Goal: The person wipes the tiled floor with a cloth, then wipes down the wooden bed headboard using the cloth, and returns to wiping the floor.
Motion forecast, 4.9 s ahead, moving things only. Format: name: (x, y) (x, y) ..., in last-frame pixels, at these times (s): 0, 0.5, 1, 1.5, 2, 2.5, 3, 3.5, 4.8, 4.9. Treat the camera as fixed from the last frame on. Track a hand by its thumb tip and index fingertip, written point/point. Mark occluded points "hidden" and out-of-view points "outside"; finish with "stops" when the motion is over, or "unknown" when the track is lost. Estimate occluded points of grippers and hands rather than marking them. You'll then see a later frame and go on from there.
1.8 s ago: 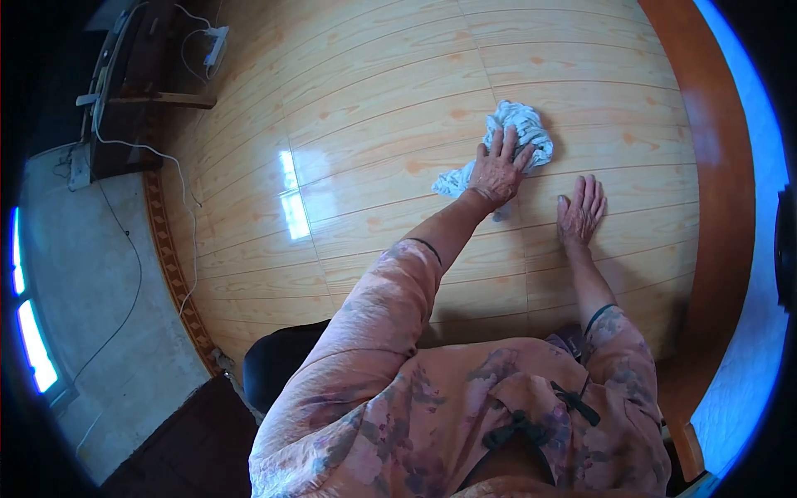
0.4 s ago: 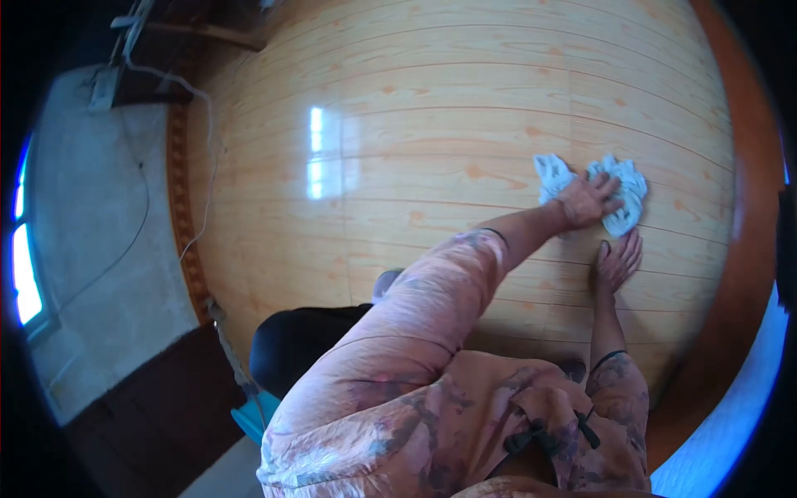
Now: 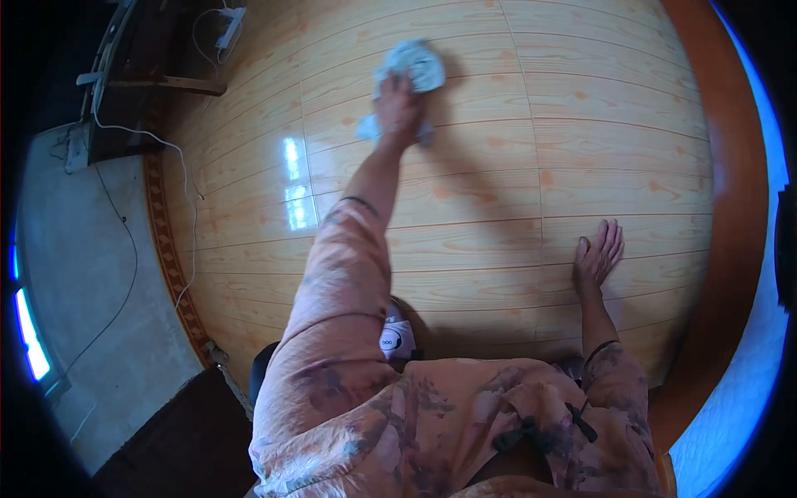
pale blue-white cleaning cloth: (407, 77) (284, 194) (568, 235) (341, 156) (462, 205) (513, 247) (515, 247) (514, 247) (599, 341) (607, 329)
left hand: (423, 95)/(406, 70) (276, 177)/(275, 181) (566, 262)/(578, 241) (355, 167)/(333, 159) (473, 235)/(460, 206) (505, 277)/(516, 249) (508, 275)/(517, 248) (507, 276)/(516, 249) (578, 354)/(597, 356) (592, 337)/(610, 337)
right hand: (585, 239)/(607, 221) (585, 239)/(608, 222) (584, 239)/(607, 223) (585, 239)/(607, 222) (587, 285)/(588, 265) outside outside outside (660, 310)/(663, 306) (667, 309)/(674, 304)

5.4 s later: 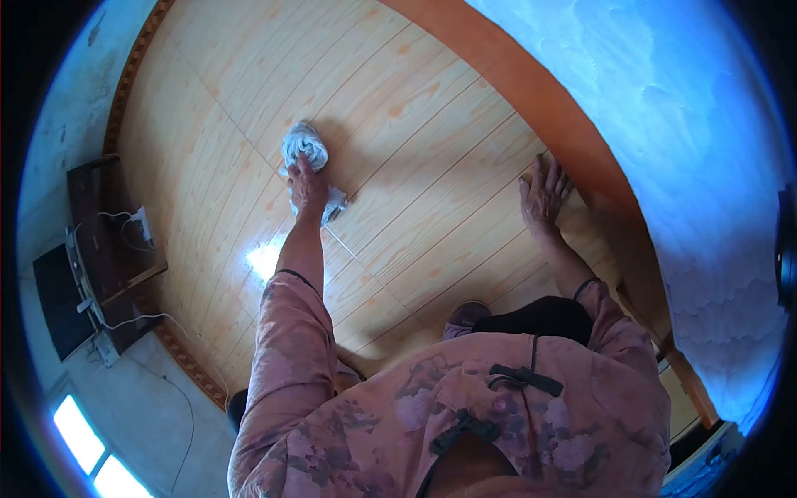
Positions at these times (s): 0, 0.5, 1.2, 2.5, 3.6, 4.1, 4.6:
pale blue-white cleaning cloth: (306, 156) (506, 206) (405, 56) (440, 102) (494, 131) (327, 0) (240, 49)
left hand: (319, 173)/(302, 153) (495, 230)/(517, 211) (450, 54)/(444, 35) (439, 115)/(455, 104) (486, 145)/(503, 142) outside (251, 42)/(242, 46)
right hand: (523, 179)/(540, 155) (544, 206)/(555, 183) (545, 221)/(557, 197) (508, 218)/(531, 207) (490, 207)/(529, 205) unknown

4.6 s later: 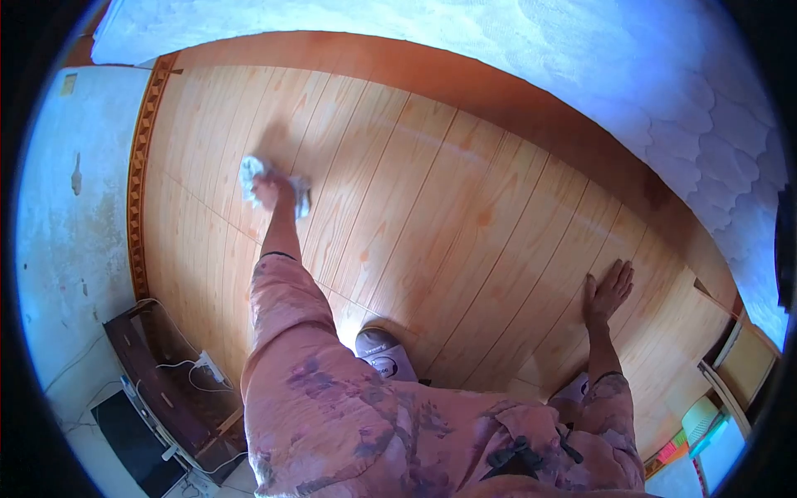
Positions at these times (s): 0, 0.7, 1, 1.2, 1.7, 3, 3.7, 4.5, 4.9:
pale blue-white cleaning cloth: (261, 182) (567, 190) (383, 103) (311, 94) (367, 125) (274, 192) (526, 238) (313, 192) (228, 182)
left hand: (272, 171)/(261, 177) (588, 201)/(597, 188) (425, 82)/(416, 74) (318, 106)/(307, 101) (393, 136)/(372, 126) (295, 194)/(276, 191) (490, 269)/(490, 226) unknown

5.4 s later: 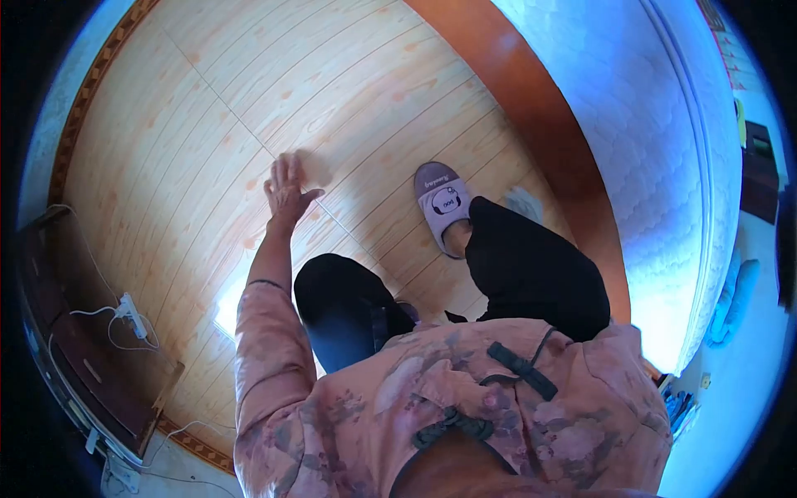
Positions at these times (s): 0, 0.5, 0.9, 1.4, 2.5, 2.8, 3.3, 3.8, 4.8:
pale blue-white cleaning cloth: (523, 205) (530, 207) (442, 77) (236, 96) (403, 3) outside (179, 166) (389, 18) (175, 187)
left hand: (320, 196)/(294, 155) (281, 204)/(229, 206) stops
right hand: (537, 228)/(537, 225) (551, 191)/(564, 193) (435, 32)/(456, 25) (244, 108)/(236, 100) (397, 3)/(412, 4) outside (185, 163)/(174, 156) (394, 25)/(399, 8) (179, 162)/(182, 162)

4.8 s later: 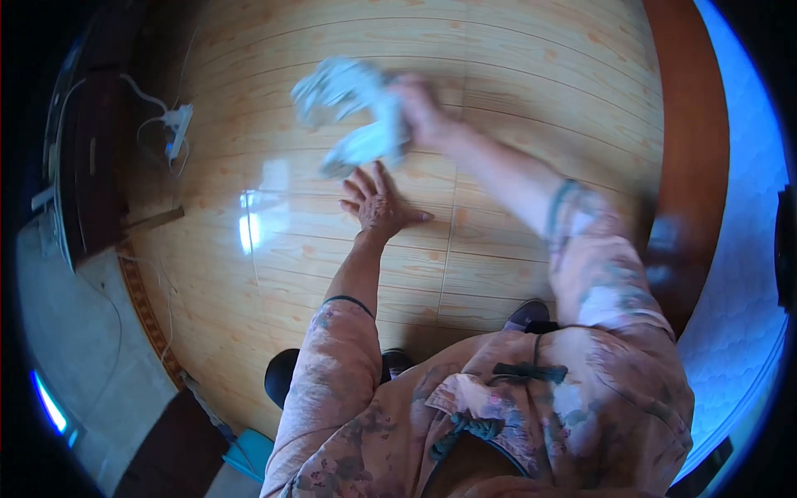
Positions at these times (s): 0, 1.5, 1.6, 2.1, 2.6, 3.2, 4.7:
pale blue-white cleaning cloth: (356, 107) (359, 92) (441, 79) (629, 231) (401, 160) (418, 193) (581, 166)
left hand: (426, 219)/(373, 165) (424, 220)/(370, 165) (423, 220)/(368, 165) (422, 221)/(369, 167) (351, 262)/(333, 221) (328, 334)/(299, 324) (323, 326)/(288, 313)
right hand: (387, 89)/(389, 92) (385, 78)/(375, 64) (471, 73)/(462, 53) (625, 236)/(643, 230) (407, 195)/(403, 162) (446, 192)/(434, 167) (576, 169)/(583, 151)

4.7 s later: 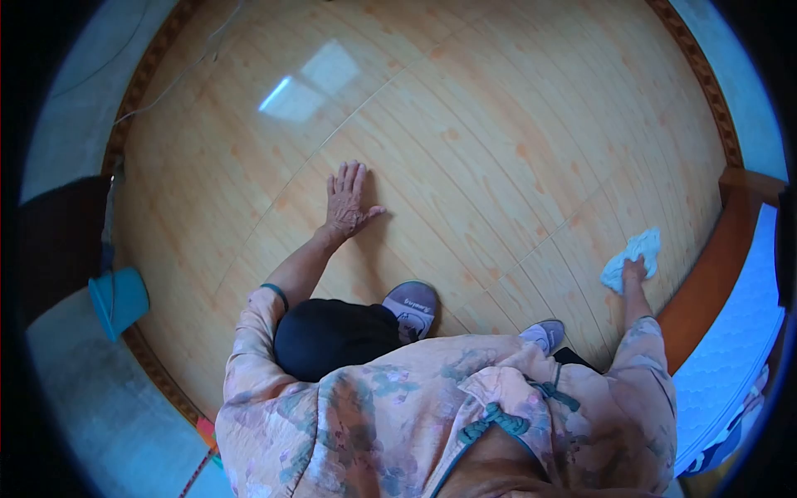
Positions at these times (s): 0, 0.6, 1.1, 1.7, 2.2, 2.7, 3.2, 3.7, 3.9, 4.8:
pale blue-white cleaning cloth: (631, 259) (563, 91) (379, 98) (616, 320) (617, 322) (633, 96) (543, 71) (660, 290) (657, 289) (564, 68)
right hand: (629, 259)/(638, 252) (542, 108)/(559, 90) (406, 91)/(392, 78) (611, 324)/(621, 325) (627, 313)/(627, 322) (619, 111)/(628, 95) (556, 74)/(553, 62) (655, 287)/(663, 292) (659, 288)/(662, 297) (555, 88)/(559, 69)

